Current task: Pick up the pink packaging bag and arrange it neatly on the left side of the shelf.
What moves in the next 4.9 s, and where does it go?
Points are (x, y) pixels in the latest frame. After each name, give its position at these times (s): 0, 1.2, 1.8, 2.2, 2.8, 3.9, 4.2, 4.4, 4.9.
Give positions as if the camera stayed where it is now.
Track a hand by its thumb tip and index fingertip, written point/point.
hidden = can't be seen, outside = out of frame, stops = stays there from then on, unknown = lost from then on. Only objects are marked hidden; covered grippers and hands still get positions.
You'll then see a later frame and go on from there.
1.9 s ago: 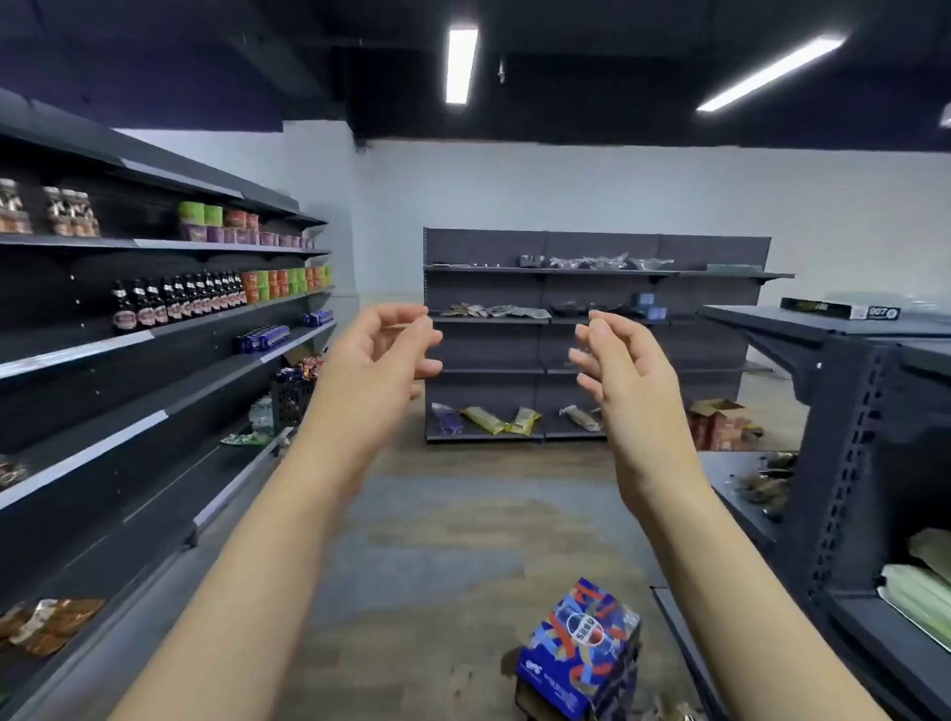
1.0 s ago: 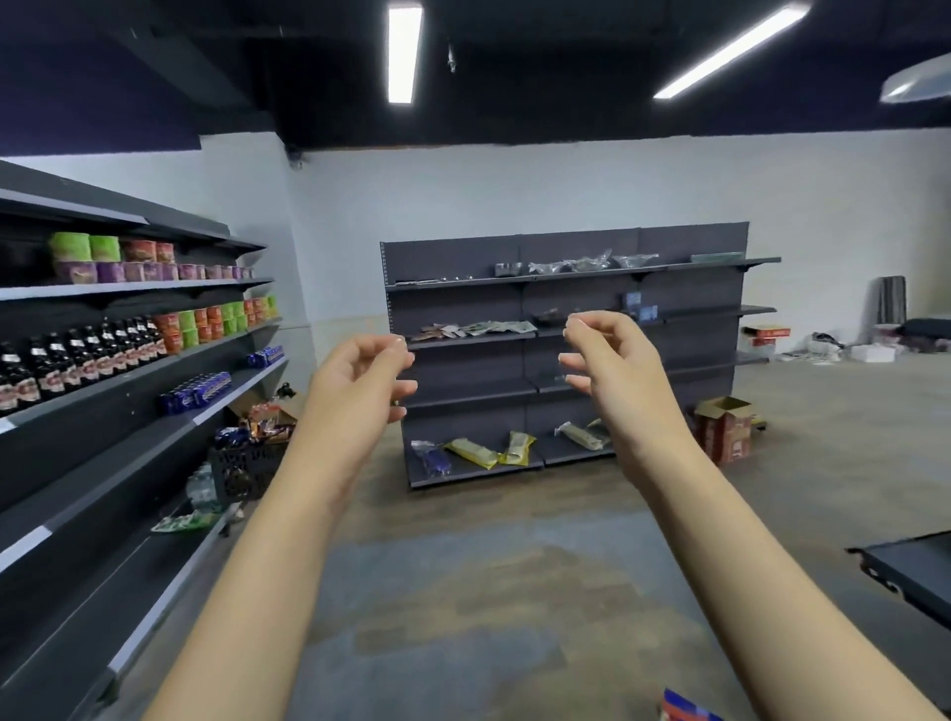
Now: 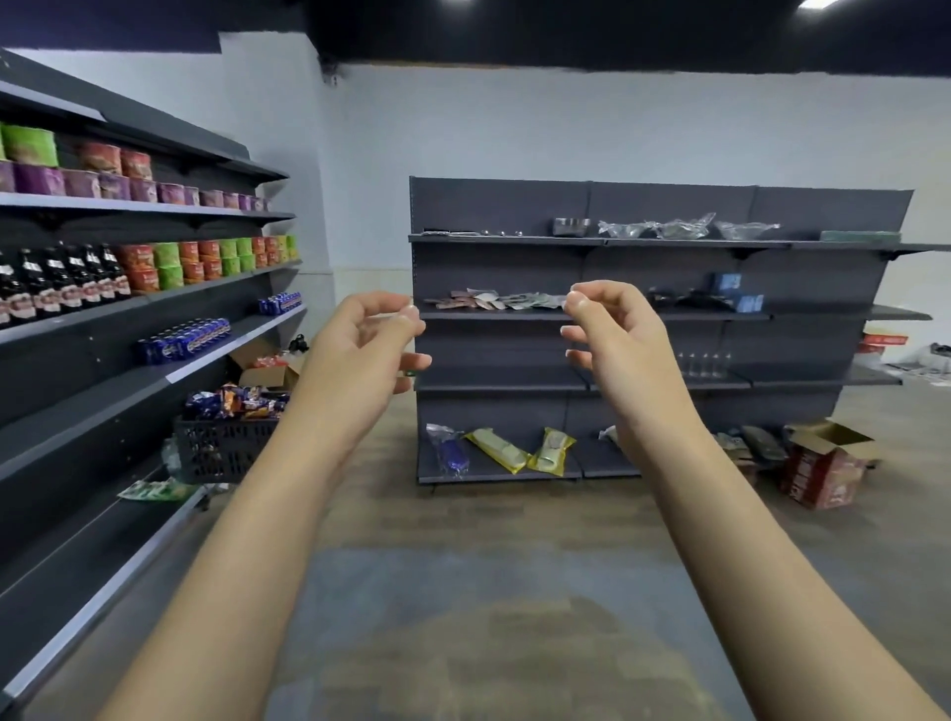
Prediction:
left hand: (411, 301)/(416, 295) (442, 252)/(445, 250) (455, 245)/(458, 244) (453, 239)/(455, 239) (445, 239)/(447, 239) (445, 269)/(447, 269) (437, 276)/(439, 275) (434, 280)/(435, 278) (435, 302)/(439, 297)
right hand: (568, 292)/(565, 290) (490, 248)/(488, 247) (486, 245)/(485, 243) (476, 242)/(475, 242) (463, 241)/(462, 241) (464, 267)/(462, 269) (457, 273)/(454, 273) (452, 274)/(450, 274) (451, 278)/(447, 278)

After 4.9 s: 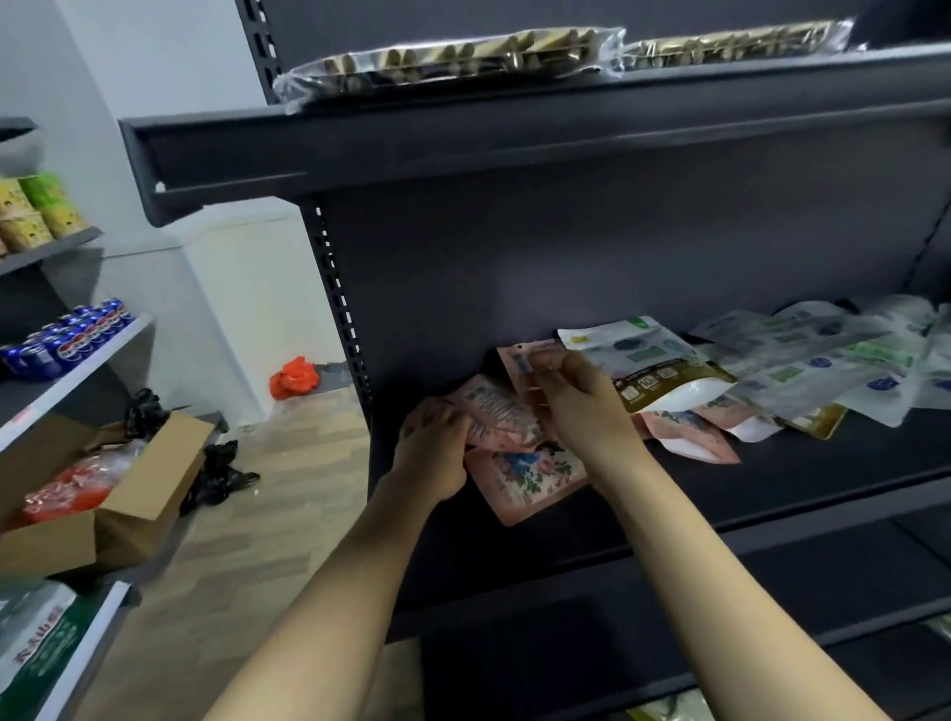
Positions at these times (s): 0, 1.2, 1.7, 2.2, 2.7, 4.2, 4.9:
pink detergent pouch: (493, 415) (485, 317) (424, 327) (416, 372) (444, 353) (433, 353) (430, 353)
pink detergent pouch: (581, 419) (581, 419) (581, 419) (581, 419) (581, 419) (581, 419) (522, 411)
left hand: (460, 448)/(468, 408) (460, 307)/(455, 317) (424, 379)/(394, 344) (413, 421)/(387, 403) (435, 395)/(411, 383) (435, 399)/(423, 381) (403, 367)/(391, 370)
right hand: (540, 359)/(522, 364) (495, 349)/(490, 344) (428, 352)/(417, 356) (430, 401)/(439, 390) (473, 374)/(476, 376) (475, 374)/(471, 377) (486, 368)/(490, 366)

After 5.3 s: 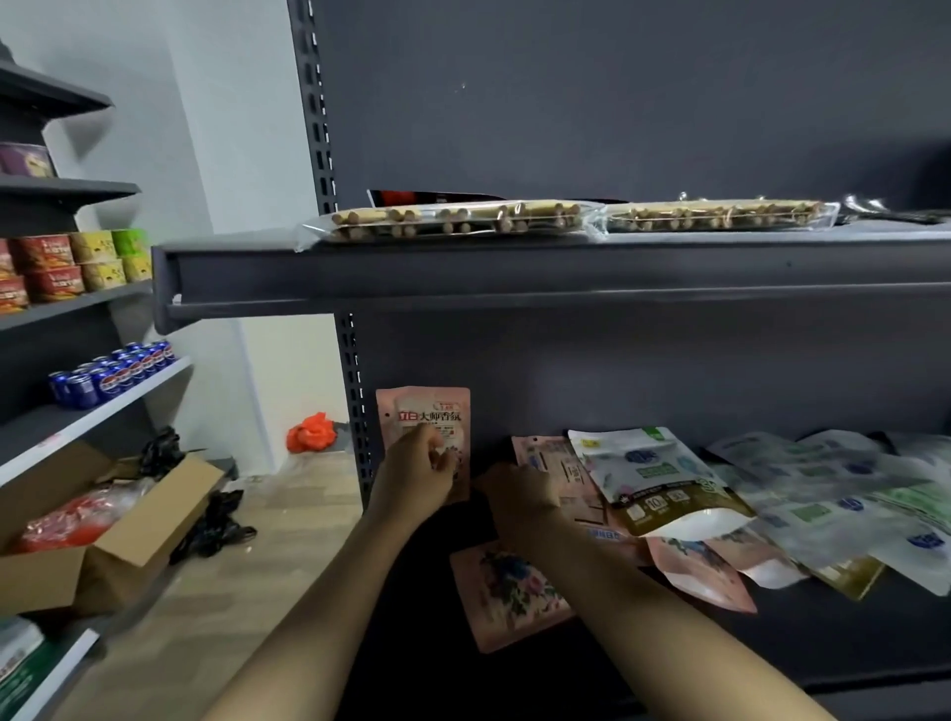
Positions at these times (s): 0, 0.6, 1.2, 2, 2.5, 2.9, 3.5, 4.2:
pink detergent pouch: (594, 532) (574, 421) (613, 457) (451, 426) (427, 460) (428, 473) (424, 465) (428, 457)
left hand: (450, 448)/(442, 442) (484, 443)/(489, 436) (599, 454)/(574, 443) (470, 454)/(468, 423) (407, 485)/(409, 484) (408, 513)/(398, 510) (405, 533)/(416, 479) (424, 520)/(434, 482)
right hand: (506, 505)/(493, 483) (588, 388)/(578, 392) (587, 388)/(581, 387) (453, 475)/(452, 458) (440, 488)/(468, 469) (448, 512)/(485, 490) (420, 516)/(467, 485) (431, 508)/(467, 478)

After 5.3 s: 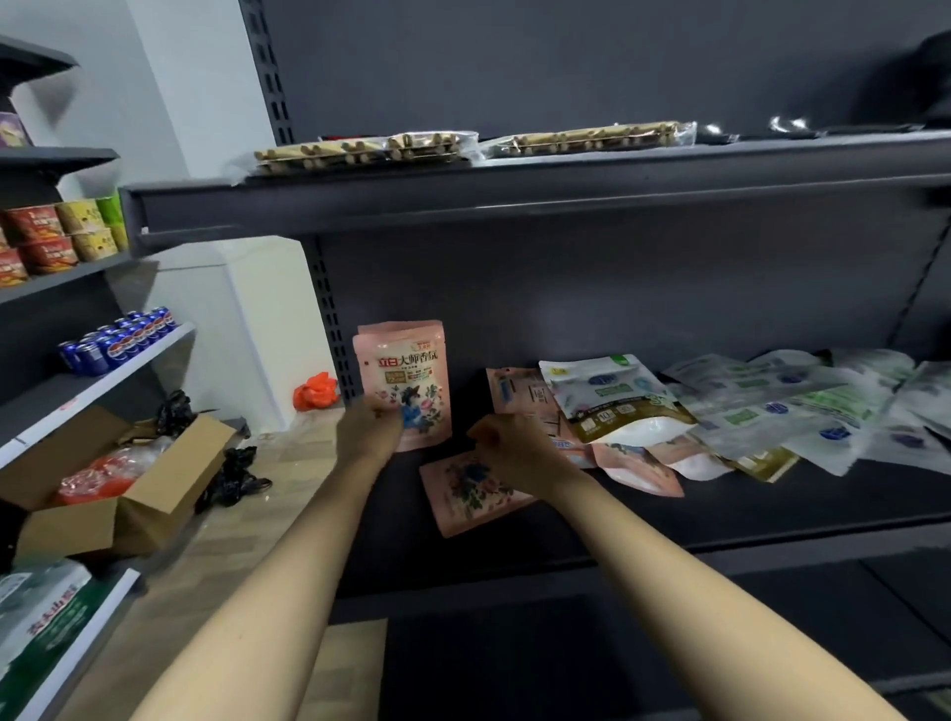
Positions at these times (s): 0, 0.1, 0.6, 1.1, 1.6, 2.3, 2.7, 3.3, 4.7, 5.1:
pink detergent pouch: (406, 388) (398, 340) stops
pink detergent pouch: (478, 489) (478, 489) (503, 475) (457, 424) (503, 420) (414, 411) (405, 413) (397, 409) (449, 394) (449, 394)
pink detergent pouch: (523, 397) (523, 397) (523, 397) (523, 397) (523, 397) (523, 397) (523, 397) (523, 397) (517, 392) (540, 343)
left hand: (400, 408)/(399, 414) (467, 443)/(456, 460) (476, 483)/(479, 462) (458, 436)/(475, 435) (504, 422)/(539, 450) (403, 434)/(409, 419) (390, 440)/(408, 425) (384, 438)/(402, 425) (405, 339)/(411, 323) (440, 336)/(444, 324)
right hand: (484, 440)/(464, 433) (494, 434)/(475, 429) (547, 435)/(533, 426) (513, 407)/(498, 410) (498, 387)/(490, 406) (422, 455)/(417, 425) (422, 446)/(433, 427) (415, 437)/(435, 425) (473, 391)/(469, 387) (554, 339)/(554, 344)

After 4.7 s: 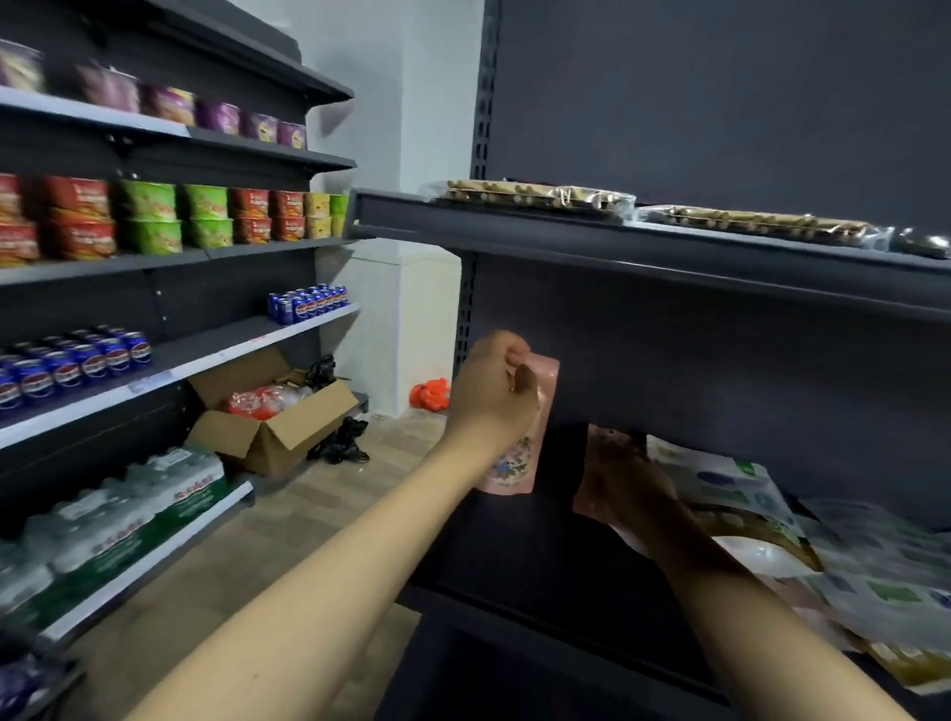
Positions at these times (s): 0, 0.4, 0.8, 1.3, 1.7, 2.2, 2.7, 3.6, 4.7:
pink detergent pouch: (609, 453) (652, 414) (671, 407) (612, 427) (509, 446) (490, 462) (482, 455) (499, 425) (499, 425)
pink detergent pouch: hidden (650, 507) (650, 507) (650, 507) (650, 507) (650, 507) (650, 507) (642, 488) (771, 515)
left hand: (516, 363)/(526, 350) (548, 371)/(556, 361) (671, 407)/(630, 372) (607, 418)/(607, 426) (509, 444)/(509, 446) (483, 464)/(477, 464) (455, 472)/(470, 464) (492, 360)/(493, 346) (722, 487)/(712, 468)
right hand: (565, 435)/(563, 431) (667, 414)/(666, 420) (713, 363)/(696, 376) (617, 460)/(611, 443) (519, 480)/(535, 456) (526, 502)/(529, 485) (526, 501)/(516, 498) (597, 512)/(599, 481) (751, 395)/(745, 435)

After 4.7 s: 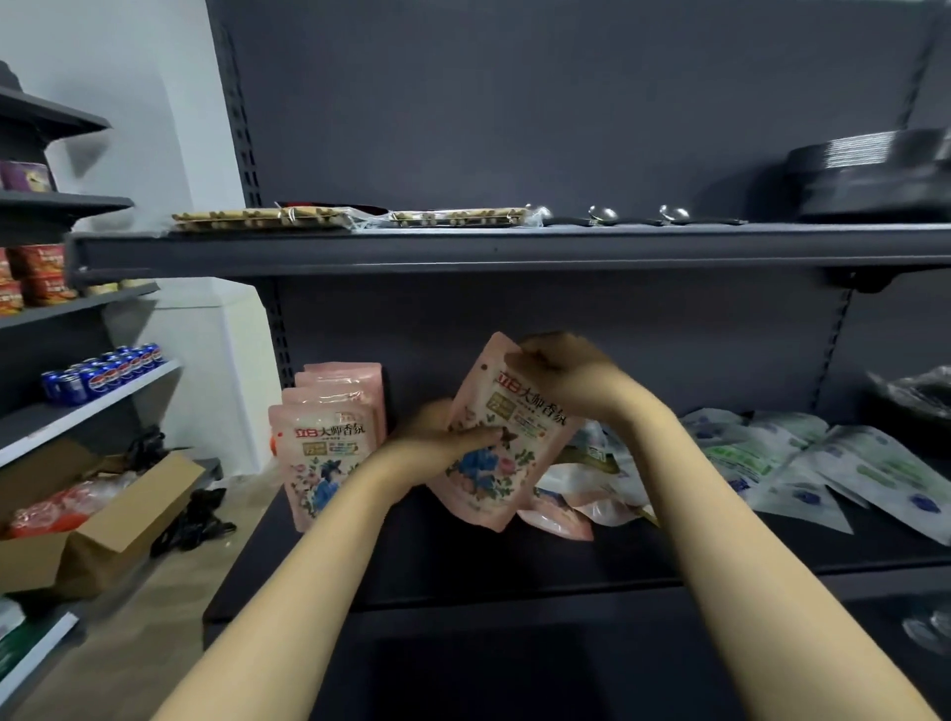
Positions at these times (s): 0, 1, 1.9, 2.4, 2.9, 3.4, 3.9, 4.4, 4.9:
pink detergent pouch: (502, 431) (297, 487) (302, 504) (303, 504) (310, 501) stops
pink detergent pouch: hidden (446, 453) (446, 453) (446, 453) (446, 453) (458, 451) (465, 464) (471, 415) (492, 390)
left hand: (506, 428)/(501, 416) (316, 514)/(315, 490) (276, 522)/(279, 501) (263, 510)/(257, 476) (335, 386)/(345, 373) (459, 417)/(452, 419) (460, 446)/(433, 447) (452, 393)/(453, 401) (473, 374)/(484, 379)
right hand: (506, 350)/(508, 382) (333, 512)/(353, 474) (335, 527)/(359, 507) (322, 551)/(370, 506) (493, 438)/(480, 460) (520, 428)/(524, 430) (512, 455)/(521, 456) (510, 440)/(505, 437) (503, 393)/(490, 396)

